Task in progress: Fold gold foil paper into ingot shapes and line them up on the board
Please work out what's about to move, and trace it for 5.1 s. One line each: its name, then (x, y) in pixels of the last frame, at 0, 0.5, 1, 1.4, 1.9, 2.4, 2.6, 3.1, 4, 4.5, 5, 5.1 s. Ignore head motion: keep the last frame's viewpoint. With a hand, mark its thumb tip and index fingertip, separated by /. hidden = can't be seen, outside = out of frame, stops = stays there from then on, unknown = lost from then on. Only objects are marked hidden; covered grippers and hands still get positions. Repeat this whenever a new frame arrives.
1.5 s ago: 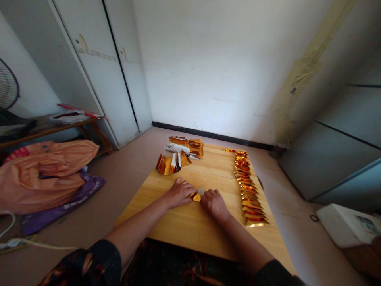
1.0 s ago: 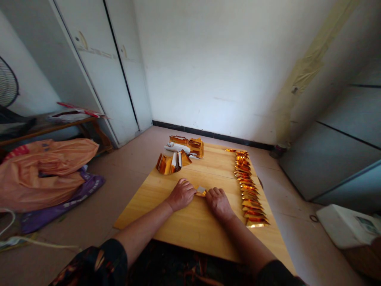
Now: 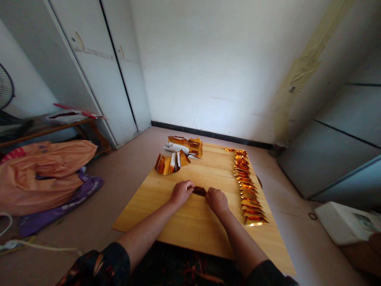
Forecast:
right hand: (210, 193)/(209, 195) (210, 193)/(210, 194) (211, 192)/(208, 193) (209, 191)/(209, 191) (199, 193)/(209, 189) (206, 195)/(209, 190) (212, 194)/(210, 192) (216, 193)/(211, 193) (203, 191)/(206, 192) (196, 191)/(206, 186) (203, 193)/(206, 188) (207, 192)/(207, 189)

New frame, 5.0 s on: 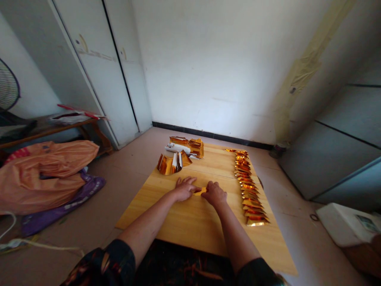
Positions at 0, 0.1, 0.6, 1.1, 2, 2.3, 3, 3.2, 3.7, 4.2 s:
gold foil paper piece: (202, 191) (202, 191) (202, 191) (202, 183) (201, 184) (200, 183) (200, 185) (200, 187) (200, 184) (202, 181)
left hand: (192, 194)/(201, 190) (192, 194)/(201, 190) (197, 196)/(200, 190) (199, 186)/(196, 178) (198, 186)/(198, 178) (200, 185)/(198, 182) (199, 185)/(199, 185) (198, 185)/(198, 185) (197, 186)/(198, 186) (202, 185)/(201, 187)
right hand: (204, 193)/(208, 188) (209, 192)/(208, 189) (209, 193)/(207, 193) (209, 188)/(208, 191) (207, 189)/(206, 193) (206, 190)/(205, 193) (202, 192)/(200, 193) (203, 193)/(199, 195) (202, 193)/(199, 194) (204, 193)/(200, 191)

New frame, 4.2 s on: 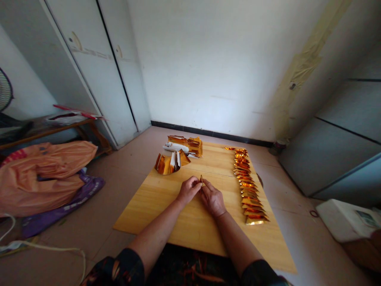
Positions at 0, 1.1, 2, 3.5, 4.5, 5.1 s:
left hand: (201, 184)/(200, 186) (199, 189)/(201, 184) (202, 185)/(201, 180) (200, 185)/(198, 175) (198, 184)/(200, 180) (197, 184)/(199, 180)
right hand: (203, 192)/(199, 190) (206, 187)/(205, 190) (208, 186)/(207, 189) (210, 186)/(208, 187) (216, 184)/(213, 182) (215, 184)/(213, 179)

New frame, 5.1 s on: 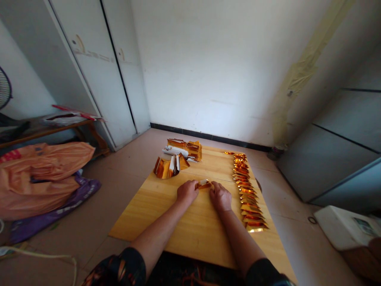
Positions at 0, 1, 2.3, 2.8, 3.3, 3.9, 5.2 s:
gold foil paper piece: (204, 184) (204, 188) (203, 187) (202, 186) (200, 187) (199, 191) (202, 191)
left hand: (196, 189)/(197, 185) (196, 191)/(200, 192) (197, 189)/(200, 188) (197, 187)/(199, 189) (194, 187)/(197, 190) (194, 200)/(197, 198) (203, 202)/(203, 198)
right hand: (214, 189)/(212, 184) (210, 193)/(207, 193) (209, 188)/(209, 189) (208, 187)/(207, 190) (207, 189)/(207, 192) (205, 192)/(201, 192) (208, 197)/(207, 196)

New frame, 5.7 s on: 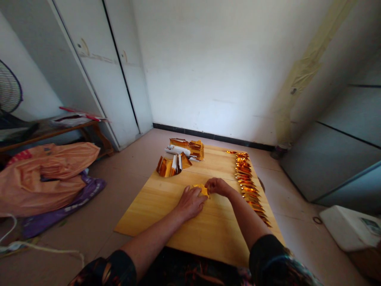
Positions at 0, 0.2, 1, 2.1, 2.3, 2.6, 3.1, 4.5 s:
left hand: (202, 203)/(208, 199) (202, 203)/(208, 198) (196, 197)/(203, 190) (200, 189)/(201, 187) (200, 190)/(203, 186) (202, 189)/(203, 178) (205, 188)/(198, 176) (203, 191)/(198, 176)

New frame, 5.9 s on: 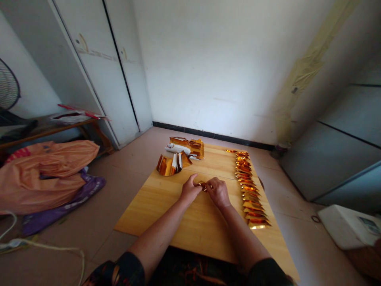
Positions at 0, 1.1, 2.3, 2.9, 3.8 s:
gold foil paper piece: (203, 185) (203, 185) (204, 184) (204, 182) (210, 176)
right hand: (208, 183)/(206, 187) (207, 183)/(207, 186) (209, 182)/(208, 184) (210, 184)/(209, 182) (221, 176)/(219, 179)

